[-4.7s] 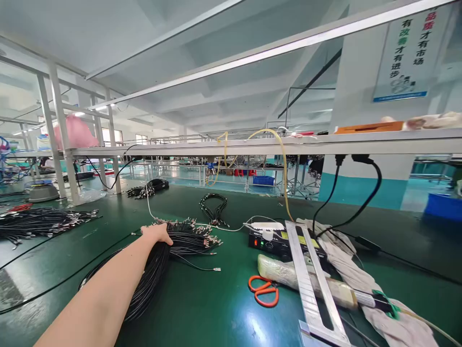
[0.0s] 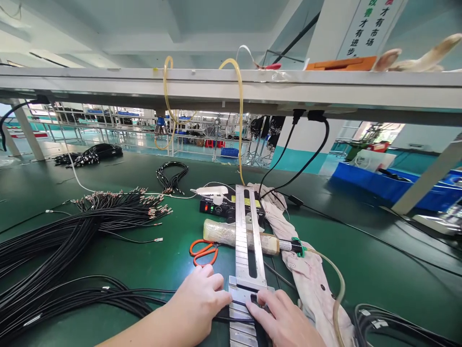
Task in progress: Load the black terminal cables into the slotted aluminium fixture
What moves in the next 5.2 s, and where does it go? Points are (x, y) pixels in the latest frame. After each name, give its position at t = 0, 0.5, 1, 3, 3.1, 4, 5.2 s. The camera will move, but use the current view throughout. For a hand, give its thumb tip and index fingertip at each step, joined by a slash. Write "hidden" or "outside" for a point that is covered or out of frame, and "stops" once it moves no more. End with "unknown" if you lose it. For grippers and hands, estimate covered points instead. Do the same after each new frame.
left hand: (216, 306)/(224, 306) (222, 328)/(223, 322) (211, 295)/(212, 308) outside (226, 337)/outside (211, 302)/(202, 328) (221, 330)/(229, 333)

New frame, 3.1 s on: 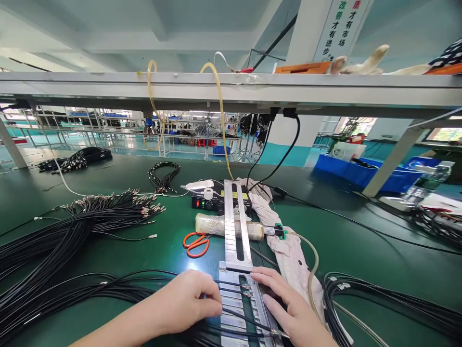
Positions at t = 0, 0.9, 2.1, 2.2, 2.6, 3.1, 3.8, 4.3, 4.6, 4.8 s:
left hand: (217, 310)/(216, 322) (203, 284)/(196, 306) (213, 307)/(221, 309) (221, 336)/(220, 334) (215, 294)/(212, 307) (207, 291)/(209, 305) (210, 299)/(219, 304) (212, 308)/(220, 311) (215, 342)/(218, 344) (210, 336)/(217, 342)

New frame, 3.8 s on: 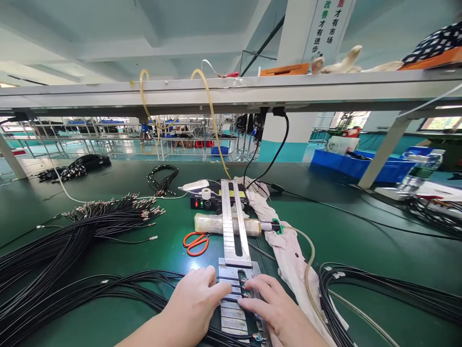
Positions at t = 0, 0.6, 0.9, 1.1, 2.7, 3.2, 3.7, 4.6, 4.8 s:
left hand: (211, 295)/(220, 299) (213, 303)/(221, 306) (217, 335)/(219, 336) (212, 330)/(218, 334) (207, 308)/(223, 314) (213, 325)/(212, 334) (196, 306)/(202, 315) (209, 319)/(220, 316) (216, 334)/(221, 315)
right hand: (252, 317)/(234, 306) (263, 309)/(237, 300) (272, 313)/(249, 282) unknown

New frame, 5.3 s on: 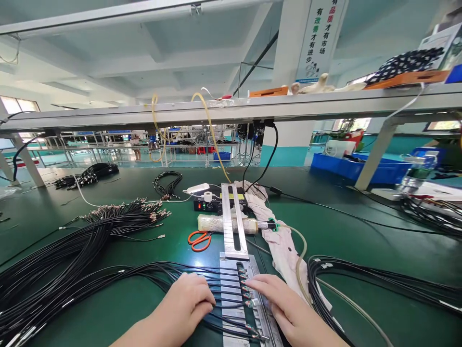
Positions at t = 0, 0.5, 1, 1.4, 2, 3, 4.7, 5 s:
left hand: (205, 299)/(210, 309) (207, 284)/(213, 299) (205, 304)/(208, 308) (210, 306)/(217, 302) (222, 308)/(221, 312) (212, 309)/(216, 320) (230, 312)/(226, 319) (224, 315)/(219, 326)
right hand: (271, 299)/(244, 284) (269, 298)/(243, 285) (268, 306)/(243, 297) (263, 335)/(237, 314) (262, 314)/(238, 311) (271, 309)/(248, 293) unknown

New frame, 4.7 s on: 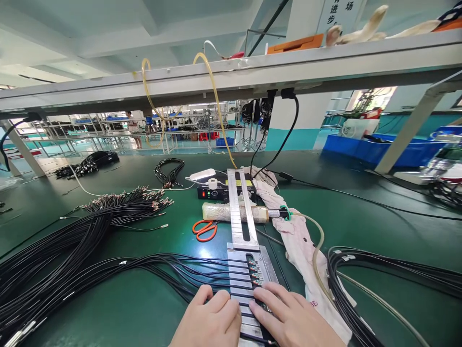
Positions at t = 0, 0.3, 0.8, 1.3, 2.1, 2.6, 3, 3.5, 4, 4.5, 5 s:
left hand: (241, 311)/(235, 317) (234, 315)/(229, 325) (211, 313)/(219, 331) (215, 310)/(222, 326) (220, 305)/(226, 320) (224, 313)/(234, 319) (233, 324)/(233, 325) (235, 336)/(229, 334) unknown

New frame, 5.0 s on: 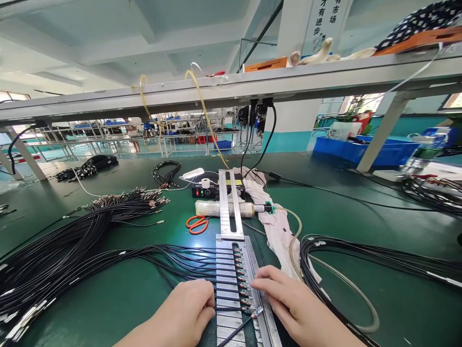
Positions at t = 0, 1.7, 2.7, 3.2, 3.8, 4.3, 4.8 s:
left hand: (204, 308)/(208, 314) (220, 313)/(217, 308) (200, 340)/(207, 342) (193, 323)/(201, 321) (194, 319)/(204, 321) (218, 319)/(221, 317) (222, 319)/(224, 313)

